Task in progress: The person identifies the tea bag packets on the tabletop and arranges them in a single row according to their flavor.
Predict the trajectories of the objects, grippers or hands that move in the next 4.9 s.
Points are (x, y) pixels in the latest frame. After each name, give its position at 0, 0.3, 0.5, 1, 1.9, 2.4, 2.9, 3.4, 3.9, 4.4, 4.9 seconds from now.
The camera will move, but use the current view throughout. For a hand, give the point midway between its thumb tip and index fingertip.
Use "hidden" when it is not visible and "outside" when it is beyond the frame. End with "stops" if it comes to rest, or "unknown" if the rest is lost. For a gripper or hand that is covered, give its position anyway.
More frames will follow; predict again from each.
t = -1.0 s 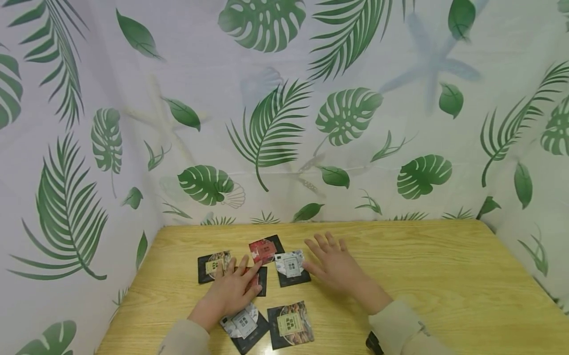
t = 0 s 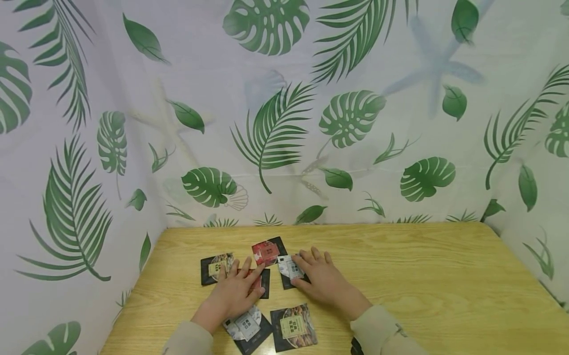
white and black tea packet: (294, 271) (294, 271) (296, 271) (303, 271) (315, 269) (324, 267) (337, 264) (347, 262) (356, 259) (364, 257) (367, 257)
right hand: (300, 260) (300, 260) (301, 260) (308, 260) (320, 259) (328, 257) (340, 254) (351, 253) (358, 250) (365, 249) (369, 248)

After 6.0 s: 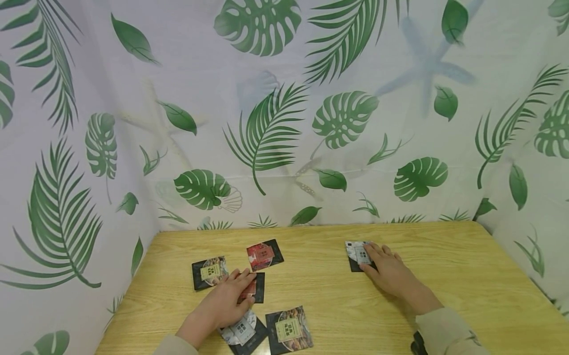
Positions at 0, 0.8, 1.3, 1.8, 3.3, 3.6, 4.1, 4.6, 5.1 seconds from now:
white and black tea packet: (243, 332) (243, 332) (243, 332) (245, 331) (272, 308) (276, 306) (282, 295) (287, 290) (293, 285)
yellow and black tea packet: (289, 330) (289, 330) (289, 330) (289, 330) (302, 335) stops

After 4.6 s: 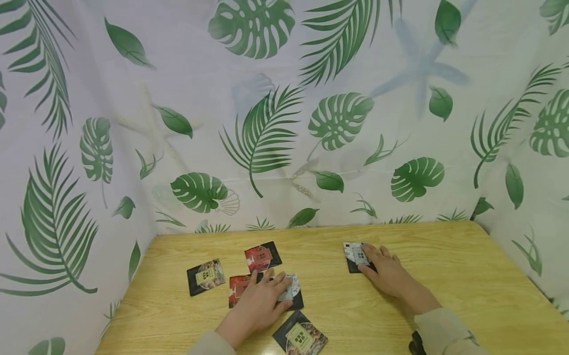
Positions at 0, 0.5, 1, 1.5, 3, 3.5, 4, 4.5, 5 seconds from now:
white and black tea packet: (285, 292) (291, 287) (298, 281) hidden (324, 263) stops

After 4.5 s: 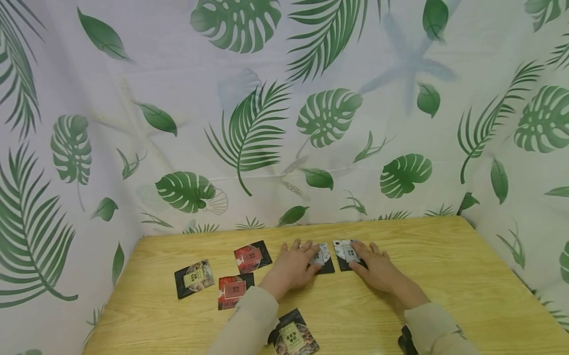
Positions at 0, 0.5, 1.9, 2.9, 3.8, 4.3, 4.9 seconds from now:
left hand: (326, 248) (301, 249) (271, 251) (269, 252) (276, 258) (270, 253) (269, 252)

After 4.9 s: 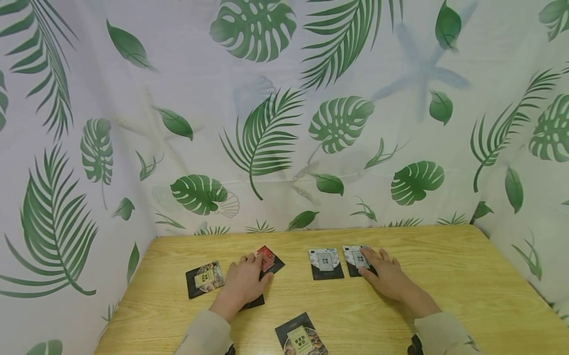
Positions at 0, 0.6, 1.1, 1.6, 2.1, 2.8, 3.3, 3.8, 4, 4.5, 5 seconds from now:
red and black tea packet: (266, 262) (272, 265) (274, 267) (277, 268) (281, 268) hidden hidden (291, 267) stops
left hand: (278, 256) (284, 259) (286, 261) (291, 262) (294, 262) unknown

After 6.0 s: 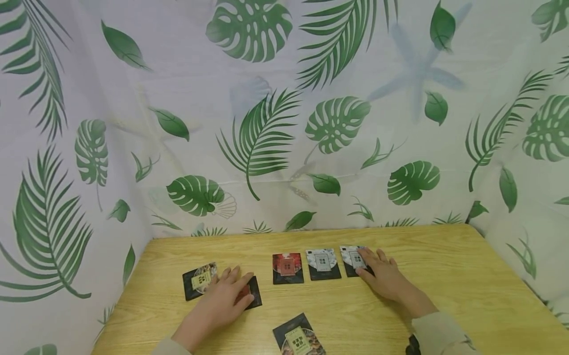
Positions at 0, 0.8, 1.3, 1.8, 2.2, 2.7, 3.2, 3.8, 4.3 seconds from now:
red and black tea packet: (243, 294) (243, 294) (242, 294) (245, 291) (247, 291) (246, 290) (241, 290) (244, 284) (248, 279)
left hand: (266, 275) (257, 284) (257, 283) (259, 280) (262, 281) (265, 281) (260, 282) (262, 278) (267, 270)

